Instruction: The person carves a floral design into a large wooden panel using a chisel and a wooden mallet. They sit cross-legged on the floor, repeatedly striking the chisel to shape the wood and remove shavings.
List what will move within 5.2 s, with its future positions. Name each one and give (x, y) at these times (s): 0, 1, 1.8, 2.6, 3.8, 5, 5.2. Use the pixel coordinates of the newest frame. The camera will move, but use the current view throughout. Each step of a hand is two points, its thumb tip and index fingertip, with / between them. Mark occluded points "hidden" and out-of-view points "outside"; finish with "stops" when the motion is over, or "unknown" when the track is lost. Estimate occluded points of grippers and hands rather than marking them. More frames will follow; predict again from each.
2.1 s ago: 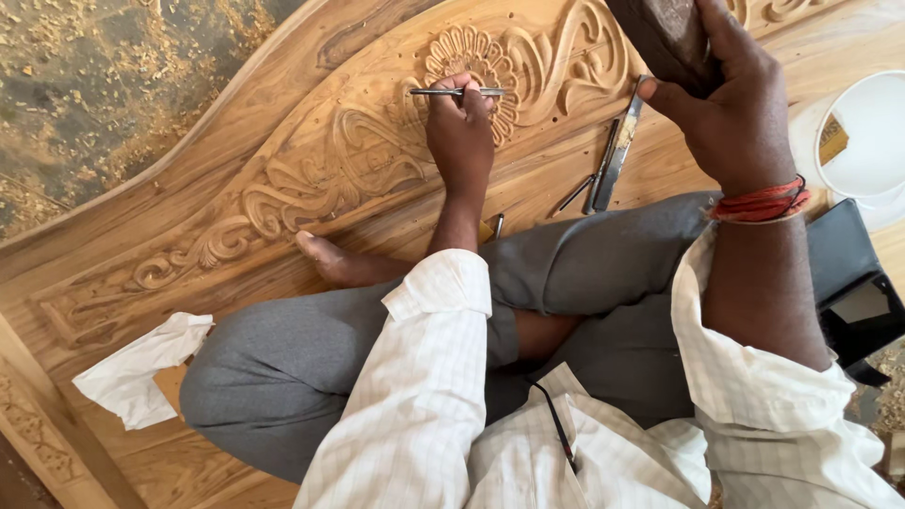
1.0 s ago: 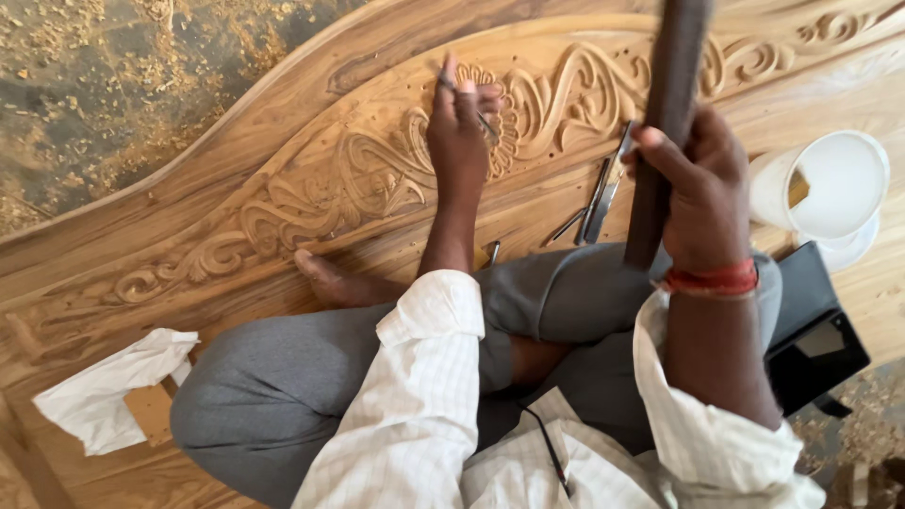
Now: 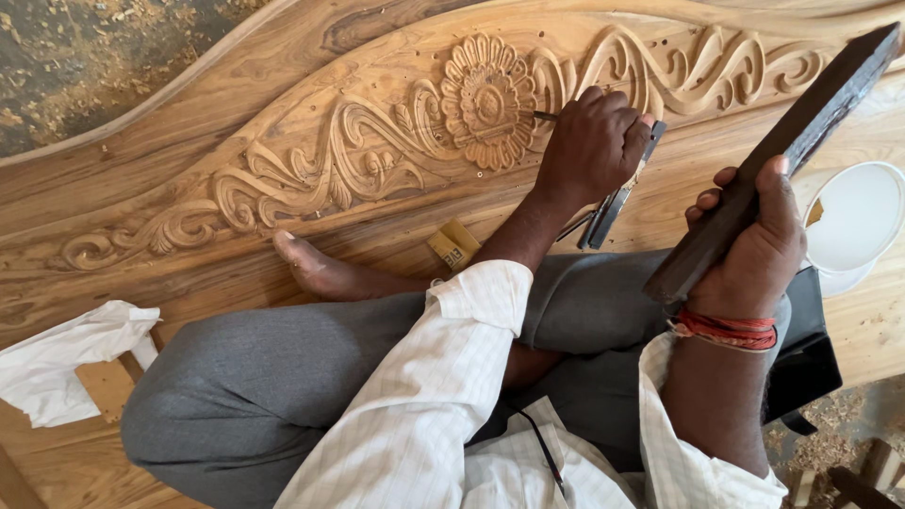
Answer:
thin metal chisel: (580, 122) (581, 114) (584, 117) (583, 114) (487, 92) hidden hidden
dark wooden mallet stick: (775, 163) (705, 162) (670, 160) (659, 165) (758, 163) (574, 99) (615, 88)
left hand: (649, 115)/(627, 136) (643, 100)/(631, 117) (639, 97)/(627, 118) (642, 91)/(624, 110) (497, 83)/(490, 82) (515, 86)/(497, 76) (517, 77)/(501, 70)
right hand: (787, 167)/(754, 171) (678, 176)/(701, 155) (645, 176)/(676, 146) (640, 169)/(647, 156) (740, 174)/(771, 125) (590, 144)/(602, 40) (579, 96)/(552, 38)

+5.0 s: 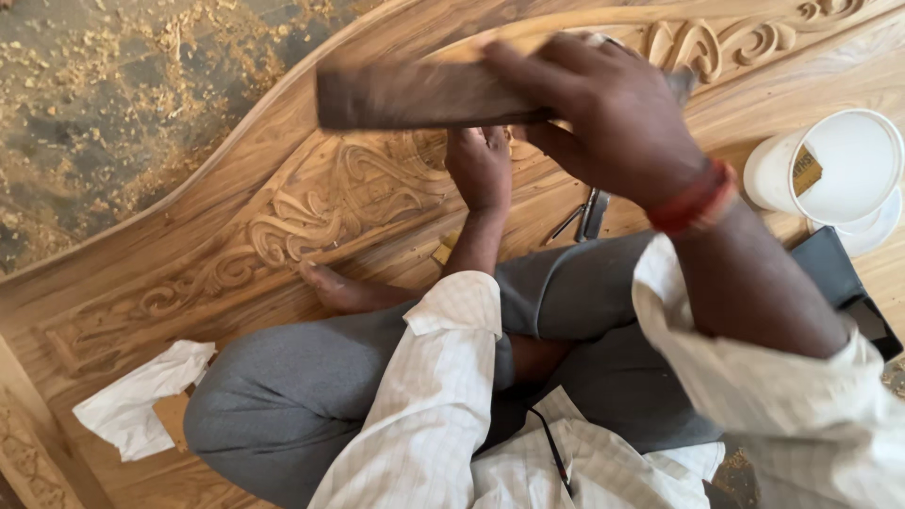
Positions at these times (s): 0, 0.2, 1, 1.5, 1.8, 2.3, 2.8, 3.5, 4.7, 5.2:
dark wooden mallet stick: (495, 93) (540, 87) (549, 13) (530, 71) (549, 73) (708, 51) (640, 67) (492, 60) hidden (430, 46)
left hand: (489, 112)/(474, 108) (488, 105)/(475, 102) (469, 111)/(460, 104) (489, 110)/(480, 111) (469, 107)/(455, 99) (463, 126)/(433, 111) (468, 120)/(447, 106) (473, 117)/(454, 108) (478, 114)/(464, 104) (480, 114)/(466, 103)
right hand: (522, 128)/(496, 47) (517, 99)/(480, 59) (581, 77)/outside (522, 80)/(482, 57) (563, 118)/(552, 43) (669, 93)/(735, 16) (618, 121)/(669, 36) (479, 72)/(431, 47) unknown

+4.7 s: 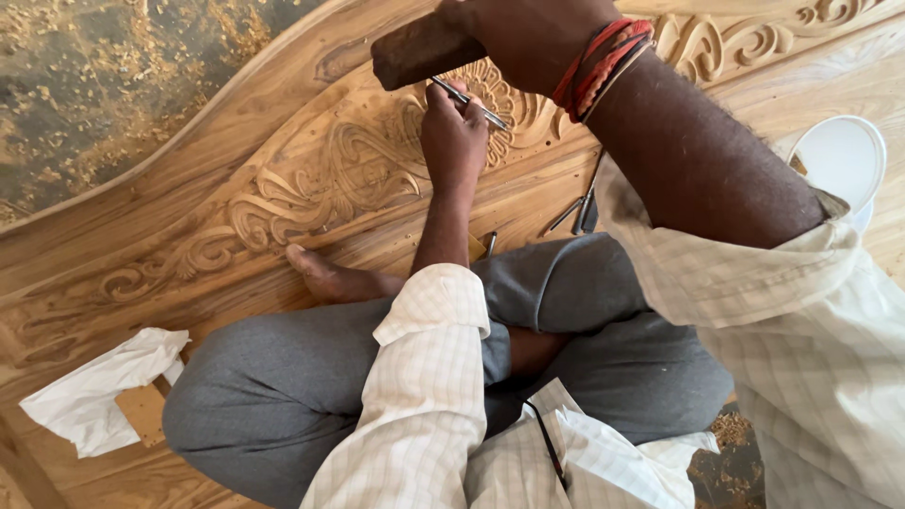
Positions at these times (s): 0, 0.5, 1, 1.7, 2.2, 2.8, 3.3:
thin metal chisel: (470, 102) (464, 91) (474, 101) (474, 99) (458, 101) (451, 119) (462, 95)
dark wooden mallet stick: hidden (428, 19) (454, 42) (498, 31) (668, 36) (715, 66) (704, 69)
left hand: (472, 97)/(458, 85) (474, 97)/(460, 85) (478, 96)/(462, 88) (486, 100)/(468, 88) (470, 95)/(459, 92) (461, 112)/(449, 110) (477, 90)/(455, 74)

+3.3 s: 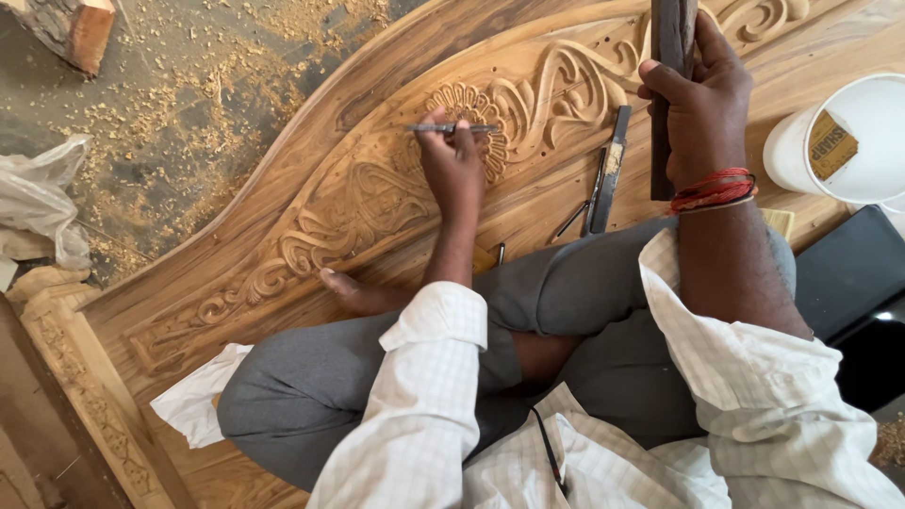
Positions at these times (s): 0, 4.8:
left hand: (464, 121)/(445, 109) (499, 97)/(501, 88)

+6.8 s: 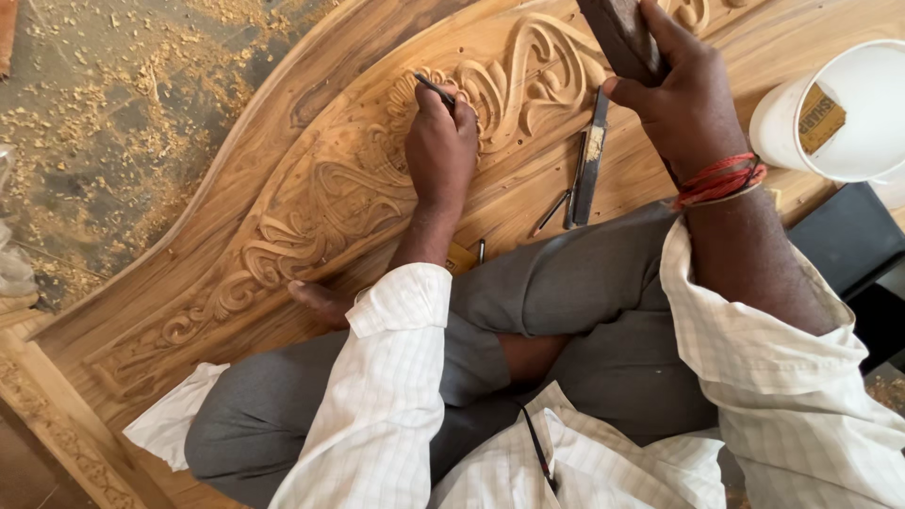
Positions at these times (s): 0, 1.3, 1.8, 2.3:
thin metal chisel: (444, 96) (465, 62) (473, 70) (483, 72)
left hand: (460, 97)/(444, 94) (470, 64)/(460, 55) (474, 65)/(472, 63) (485, 72)/(485, 69)

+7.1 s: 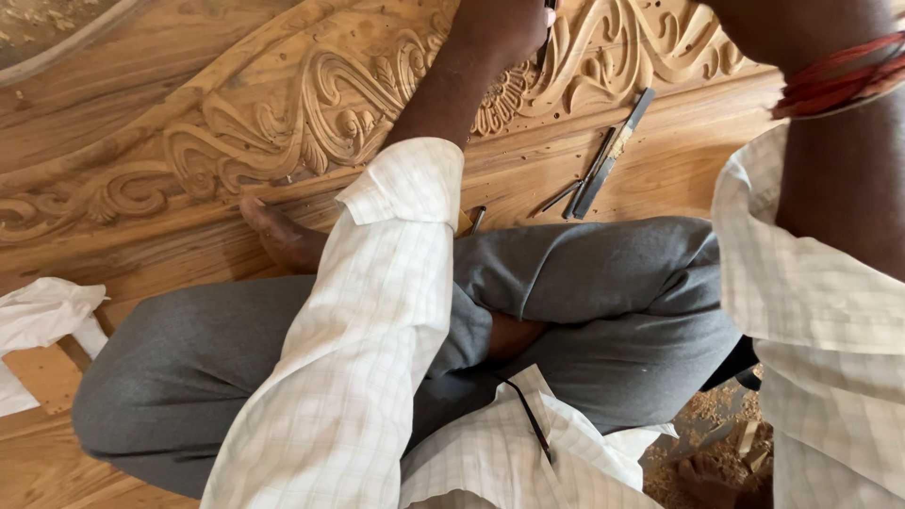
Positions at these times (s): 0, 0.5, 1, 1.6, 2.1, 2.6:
dark wooden mallet stick: hidden hidden hidden (714, 23) (721, 41) (685, 56)
left hand: (541, 8)/(533, 6) (547, 12)/(537, 2) (546, 13)/(544, 3) (552, 18)/(557, 8) (553, 26)/(553, 17) (560, 27)/(552, 25)

